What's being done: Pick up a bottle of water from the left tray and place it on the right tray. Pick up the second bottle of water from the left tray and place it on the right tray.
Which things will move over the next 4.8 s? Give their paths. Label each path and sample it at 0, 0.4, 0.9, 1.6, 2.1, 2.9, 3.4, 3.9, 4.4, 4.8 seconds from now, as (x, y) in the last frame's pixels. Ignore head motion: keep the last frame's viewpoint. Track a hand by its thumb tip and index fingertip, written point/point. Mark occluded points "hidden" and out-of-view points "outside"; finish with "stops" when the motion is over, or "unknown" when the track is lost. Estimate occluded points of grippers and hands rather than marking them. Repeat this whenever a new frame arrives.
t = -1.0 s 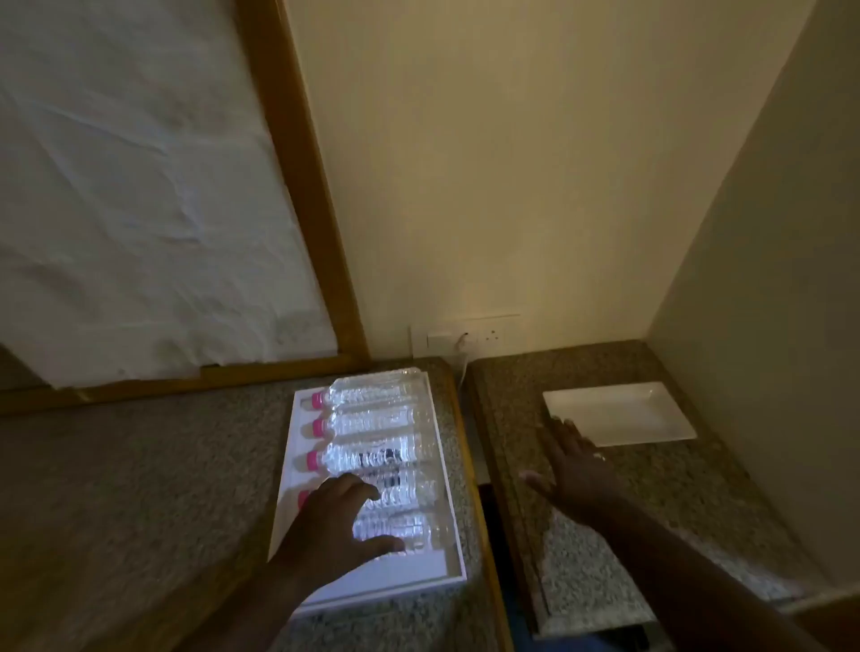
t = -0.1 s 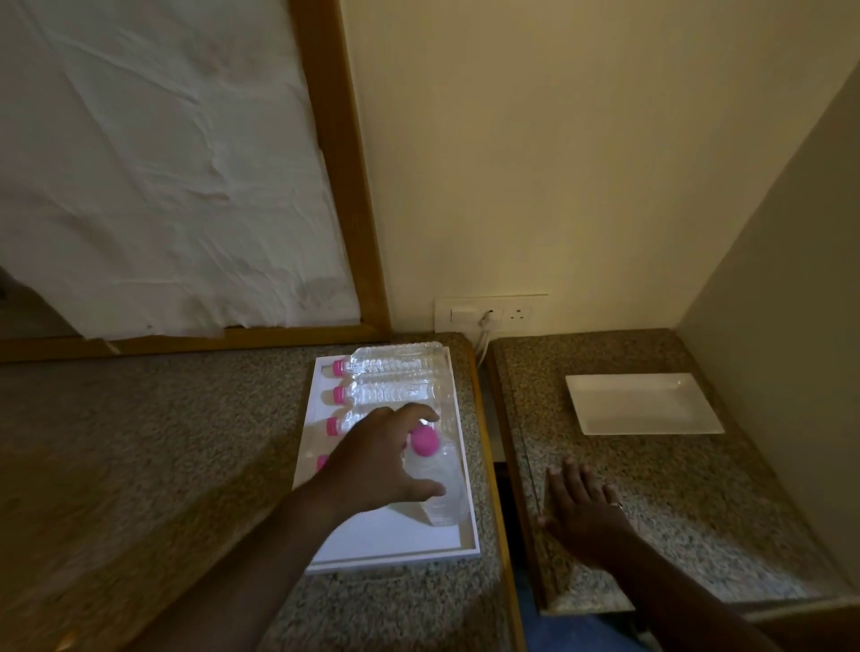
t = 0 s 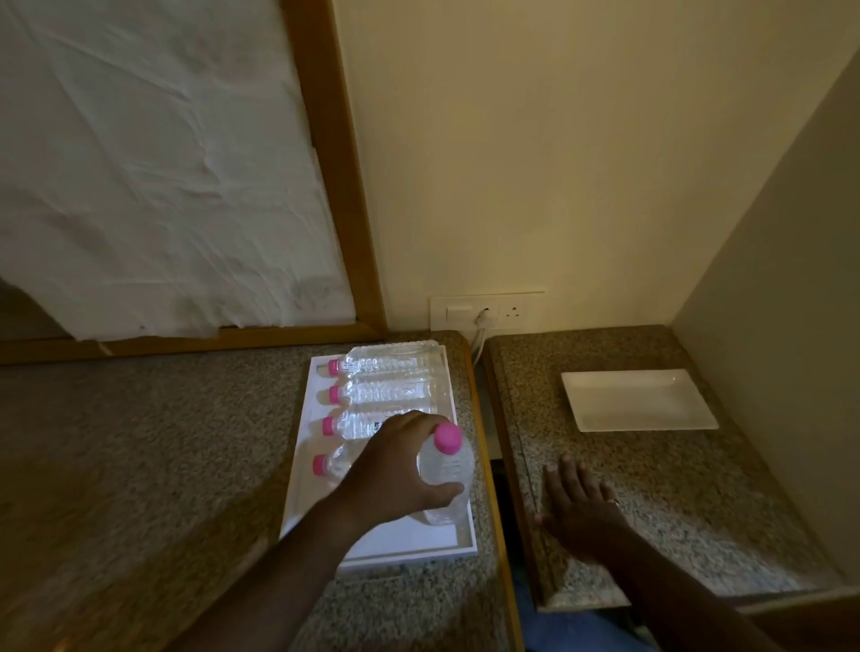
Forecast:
clear water bottle with pink cap: (445, 473) (442, 472) (598, 378) (705, 364) stops
clear water bottle with pink cap: (357, 461) (357, 461) (357, 461) (357, 461) (357, 461) (357, 461) (386, 473) (413, 438) (446, 433) (550, 387)
left hand: (466, 491)/(453, 429) (470, 501)/(446, 450) (620, 400)/(600, 366) (726, 386)/(694, 350) (708, 390)/(662, 345) (425, 488)/(399, 439) (360, 512)/(347, 453) (424, 456)/(414, 401) (469, 453)/(441, 397) (573, 407)/(550, 354)
right hand: (535, 510)/(552, 465) (546, 511)/(566, 464) (667, 507)/(679, 459) (676, 506)/(690, 461) (679, 501)/(692, 460) (554, 521)/(566, 493) (547, 515)/(563, 485) (546, 514)/(561, 482) (552, 520)/(567, 482) (639, 492)/(657, 461)

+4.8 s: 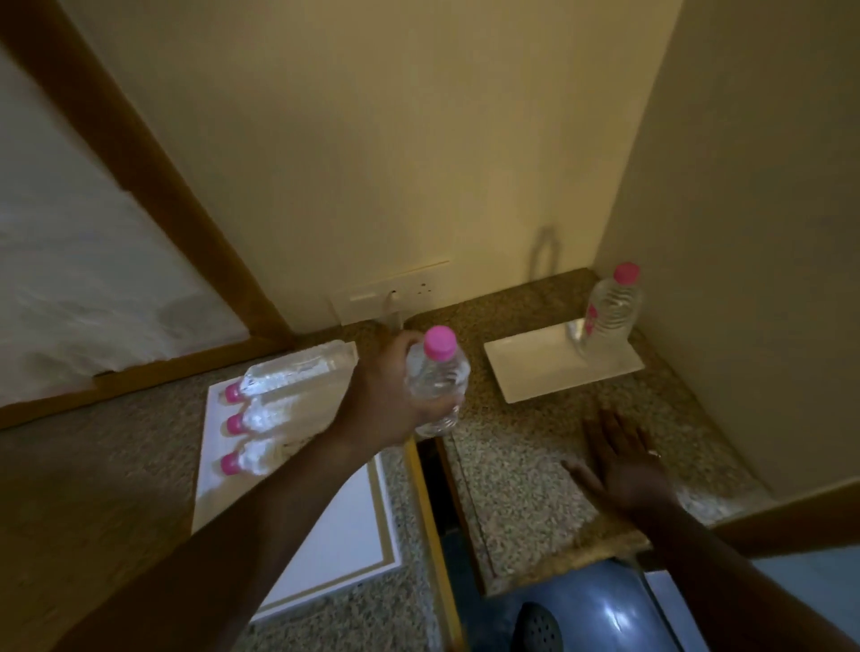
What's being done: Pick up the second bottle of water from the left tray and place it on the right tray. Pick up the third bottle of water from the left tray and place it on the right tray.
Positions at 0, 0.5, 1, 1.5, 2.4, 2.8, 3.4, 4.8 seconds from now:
clear water bottle with pink cap: (437, 382) (573, 312) (574, 324) stops
clear water bottle with pink cap: (278, 453) (278, 453) (278, 453) (278, 453) (311, 446) (307, 481) (325, 441) (515, 340)
left hand: (463, 399)/(434, 343) (592, 330)/(565, 287) (598, 343)/(571, 298) (477, 385)/(443, 347) (295, 489)/(283, 444) (287, 531)/(270, 463) (349, 452)/(316, 397) (548, 356)/(517, 317)
right hand: (570, 456)/(589, 416) (579, 456)/(595, 414) (580, 446)/(597, 402) (558, 458)/(575, 423) (472, 496)/(484, 454) (474, 496)/(486, 454) (475, 497)/(484, 450) (538, 475)/(551, 432)

